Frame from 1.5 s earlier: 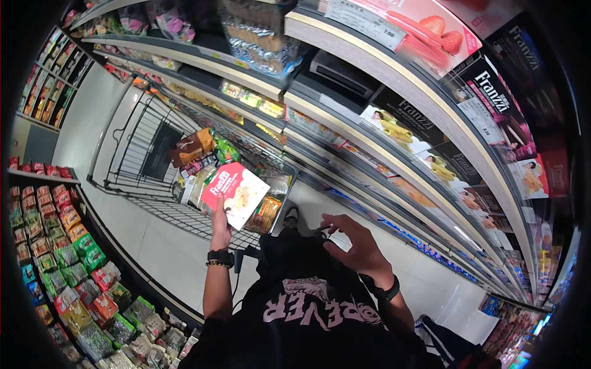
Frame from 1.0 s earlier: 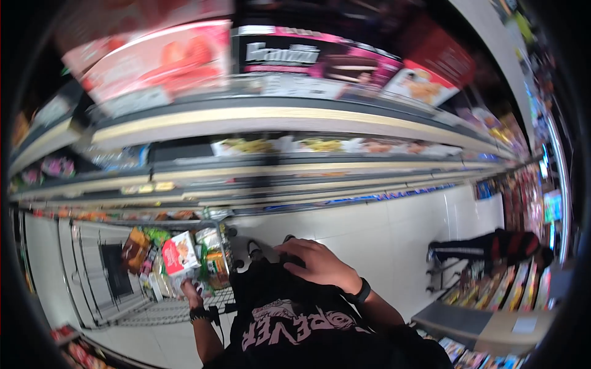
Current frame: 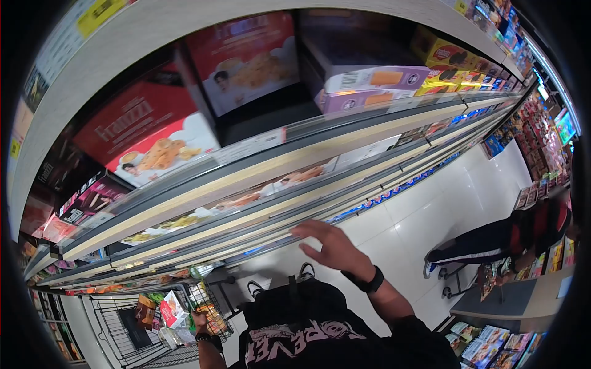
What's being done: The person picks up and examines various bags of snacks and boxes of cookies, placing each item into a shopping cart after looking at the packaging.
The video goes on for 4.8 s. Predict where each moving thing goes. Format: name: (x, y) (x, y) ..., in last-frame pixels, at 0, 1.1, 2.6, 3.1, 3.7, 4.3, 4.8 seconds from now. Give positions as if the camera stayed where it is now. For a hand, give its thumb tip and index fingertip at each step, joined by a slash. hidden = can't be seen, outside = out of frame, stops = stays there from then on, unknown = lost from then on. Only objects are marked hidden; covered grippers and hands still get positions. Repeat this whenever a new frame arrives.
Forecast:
wire shopping cart: (157, 327) (169, 324) stops
purple VINAI egg crisp box: (375, 78) (358, 80) (333, 207) (257, 264) (233, 271) (232, 276) (257, 275)
left hand: (206, 310)/(196, 306) (240, 308)/(225, 303) (236, 283)/(232, 274) (239, 276)/(250, 261) (228, 288)/(222, 266) (229, 292)/(221, 269) (254, 304)/(242, 274)
right hand: (304, 246)/(295, 231) (363, 96)/(380, 84) (351, 282)/(350, 290) (292, 293)/(278, 292) (276, 283)/(259, 254) (274, 289)/(258, 258) (260, 308)/(255, 268)

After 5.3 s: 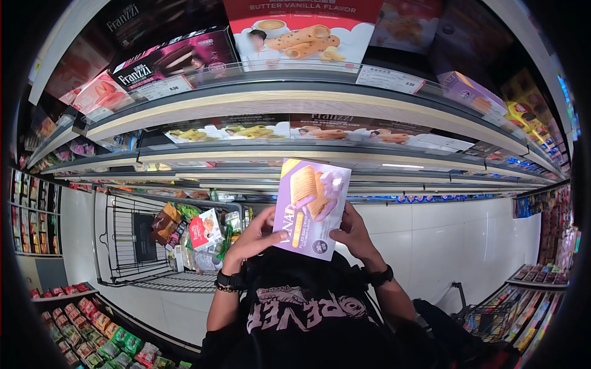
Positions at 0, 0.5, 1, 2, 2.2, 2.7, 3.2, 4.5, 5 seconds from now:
wire shopping cart: (168, 240) (168, 240) (168, 240) (168, 240) (168, 240) (168, 240) (168, 240) (190, 245) (208, 249)
purple VINAI egg crisp box: (310, 208) (296, 214) (293, 212) (240, 240) (224, 244) (162, 237) (145, 253) (225, 262) (225, 262)
left hand: (286, 235)/(282, 205) (271, 218)/(271, 200) (274, 227)/(272, 199) (264, 231)/(266, 216) (252, 228)/(254, 212) (203, 253)/(202, 239) (166, 260)/(174, 256) (266, 259)/(247, 251) (290, 255)/(290, 258)
right hand: (328, 233)/(331, 199) (325, 218)/(328, 202) (324, 219)/(328, 200) (292, 262)/(291, 237) (281, 261)/(279, 237) (245, 243)/(237, 223) (252, 240)/(245, 227) (431, 222)/(433, 206) (460, 155)/(451, 149)

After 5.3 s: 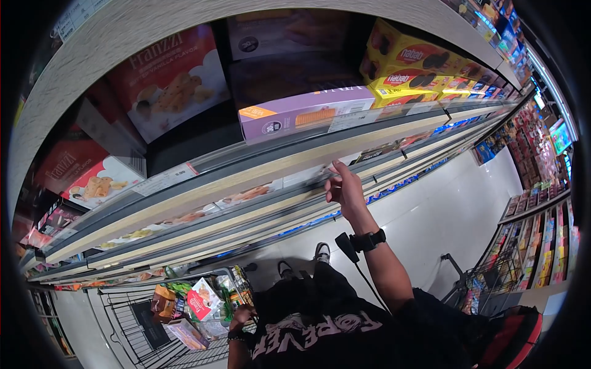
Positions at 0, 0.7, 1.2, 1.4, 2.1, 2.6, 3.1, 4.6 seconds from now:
wire shopping cart: (177, 318) (176, 319) (173, 321) (172, 321) (171, 322) (150, 328) stops
brown and white VINAI egg crisp box: (309, 174) (309, 174) (309, 174) (309, 174) (272, 187) (275, 183) (278, 181) (292, 239)
left hand: (254, 308)/(256, 311) (259, 302)/(259, 300) (252, 306)/(255, 303) (250, 305)/(252, 302) (247, 308)/(245, 305) (208, 241)/(204, 220) (203, 228)/(188, 198) (189, 242)/(176, 212)
right hand: (338, 160)/(329, 169) (307, 175)/(312, 173) (277, 193)/(275, 164) (274, 193)/(272, 166) (263, 196)/(264, 171) (257, 201)/(255, 175) (258, 202)/(247, 183) (288, 280)/(299, 251)

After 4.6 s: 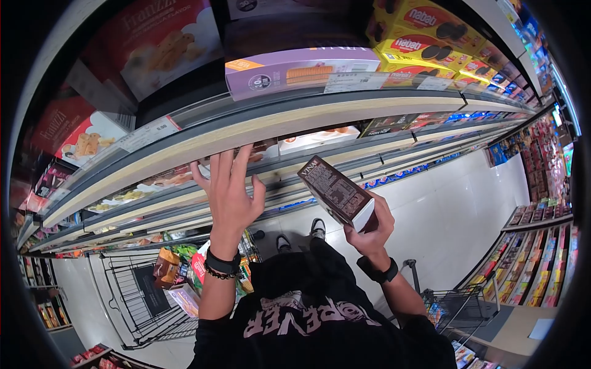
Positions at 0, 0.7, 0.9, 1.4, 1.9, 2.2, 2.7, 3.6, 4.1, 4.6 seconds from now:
brown and white VINAI egg crisp box: (338, 193) (279, 252) (273, 263) (265, 263) (270, 232) (281, 219) (266, 221) (265, 241) (215, 266) (157, 277)
left hand: (252, 179)/(248, 143) (250, 221)/(277, 221) (253, 219)/(280, 228) (249, 223)/(272, 231) (258, 216)/(253, 196) (264, 242)/(259, 215) (253, 241)/(249, 211) (265, 259)/(260, 225) (215, 277)/(218, 267) (163, 286)/(169, 283)
right hand: (347, 223)/(361, 193) (295, 280)/(299, 246) (289, 282)/(292, 251) (284, 282)/(285, 251) (297, 230)/(301, 208) (311, 216)/(310, 200) (319, 228)/(322, 196) (290, 259)/(295, 231) (266, 267)/(254, 242) (274, 265)/(264, 253)

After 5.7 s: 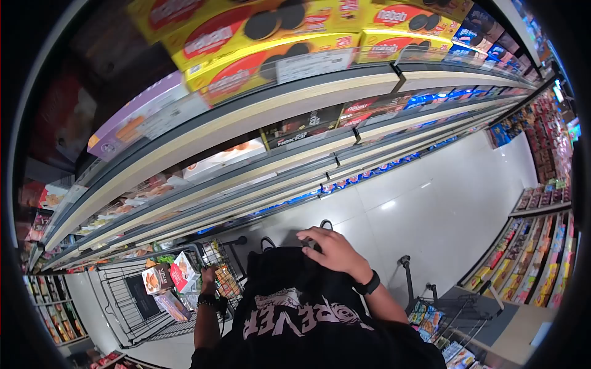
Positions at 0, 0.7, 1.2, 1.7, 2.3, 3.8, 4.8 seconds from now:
wire shopping cart: (164, 293) (183, 295) stops
black Nextar cookie box: (301, 124) (301, 124) (309, 124) (312, 126) (367, 200) (348, 196) (362, 187)
left hand: (215, 266)/(213, 266) (282, 174)/(274, 148) (297, 138)/(290, 127) (297, 149)/(297, 112) (376, 220)/(351, 186) (367, 217)/(342, 184) (355, 201)/(320, 169)
right hand: (306, 250)/(302, 235) (363, 226)/(356, 214) (381, 222)/(376, 210) (382, 221)/(377, 209) (378, 199)/(369, 194) (376, 223)/(371, 179) (391, 185)/(388, 167)

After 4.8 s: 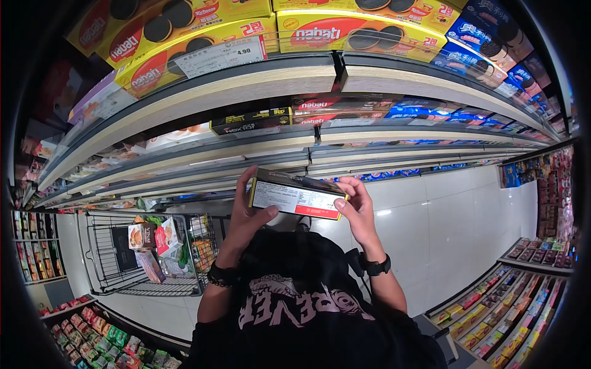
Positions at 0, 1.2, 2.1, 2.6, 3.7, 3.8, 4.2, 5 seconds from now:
wire shopping cart: (151, 254) (151, 254) (151, 254) (150, 251) (163, 243) (164, 247) (170, 243) (175, 241)
black Nextar cookie box: (298, 196) (160, 246) (197, 261) hidden hidden hidden hidden hidden
yellow Nabati sandwich cookie box: outside outside outside outside outside outside outside (349, 98)
left hand: (278, 209)/(254, 166) (149, 251)/(148, 248) (201, 276)/(193, 266) (193, 258)/(198, 257) (221, 257)/(213, 250) (227, 257)/(218, 250) (243, 250)/(241, 253) (255, 233)/(249, 236)
right hand: (334, 201)/(340, 180) (195, 234)/(190, 224) (211, 251)/(207, 240) (303, 276)/(305, 260) (432, 138)/(434, 103) (455, 77)/(456, 22) outside (450, 91)/(422, 27)

